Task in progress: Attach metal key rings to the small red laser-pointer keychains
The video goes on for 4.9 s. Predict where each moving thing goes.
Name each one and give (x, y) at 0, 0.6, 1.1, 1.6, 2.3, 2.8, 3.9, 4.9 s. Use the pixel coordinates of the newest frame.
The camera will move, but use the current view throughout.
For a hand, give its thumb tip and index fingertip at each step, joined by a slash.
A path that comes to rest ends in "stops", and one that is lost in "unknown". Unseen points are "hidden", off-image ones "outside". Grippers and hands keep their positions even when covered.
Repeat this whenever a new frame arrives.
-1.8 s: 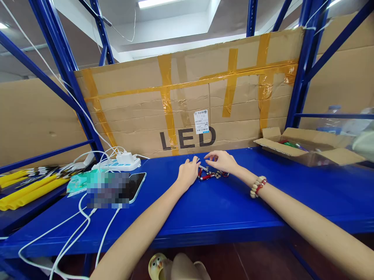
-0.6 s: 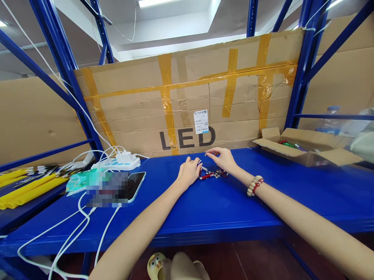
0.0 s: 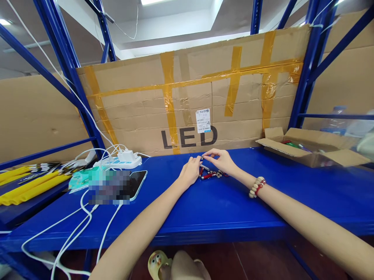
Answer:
right hand: (205, 157)/(203, 157) (206, 161)/(205, 161) (204, 161)/(204, 161) (203, 159)/(204, 159) (204, 158)/(206, 158) (205, 158)/(207, 159) (205, 163)/(205, 165) (205, 161)/(208, 166)

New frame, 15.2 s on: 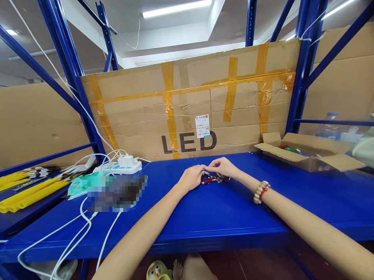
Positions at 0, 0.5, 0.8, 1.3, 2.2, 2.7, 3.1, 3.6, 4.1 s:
right hand: (204, 169)/(208, 171) (204, 170)/(208, 172) (204, 169)/(208, 172) (204, 170)/(209, 172) (204, 170)/(209, 173) (207, 171)/(211, 174) (208, 174)/(212, 175) (208, 175)/(213, 176) (206, 173)/(213, 179)

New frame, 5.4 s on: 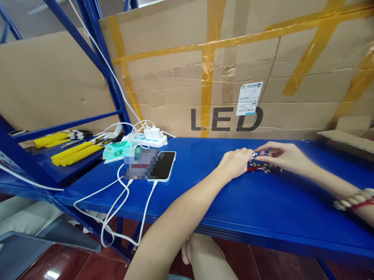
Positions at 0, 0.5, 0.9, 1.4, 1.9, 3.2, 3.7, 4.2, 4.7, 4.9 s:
right hand: (255, 158)/(255, 154) (256, 159)/(257, 152) (258, 157)/(258, 152) (258, 153)/(257, 152) (256, 155)/(258, 154) (255, 158)/(258, 154) (260, 152)/(261, 152) (261, 149)/(261, 152) (259, 149)/(259, 152) (258, 151)/(259, 152)

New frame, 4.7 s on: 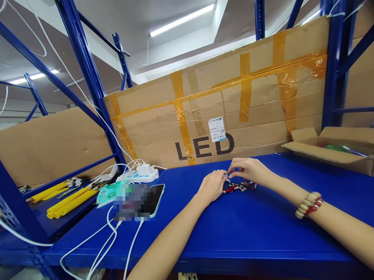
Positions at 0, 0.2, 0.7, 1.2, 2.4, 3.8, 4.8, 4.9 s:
left hand: (227, 177)/(228, 176) (226, 177)/(229, 177) (225, 178)/(230, 176) (225, 179)/(230, 177) (224, 179)/(225, 181) (227, 180)/(228, 179) (220, 174)/(224, 172) (221, 175)/(226, 173)
right hand: (228, 172)/(231, 174) (228, 173)/(231, 174) (230, 171)/(232, 175) (231, 171)/(231, 176) (229, 176)/(230, 177) (228, 179)/(236, 186) (227, 173)/(227, 170) (227, 175)/(226, 171)

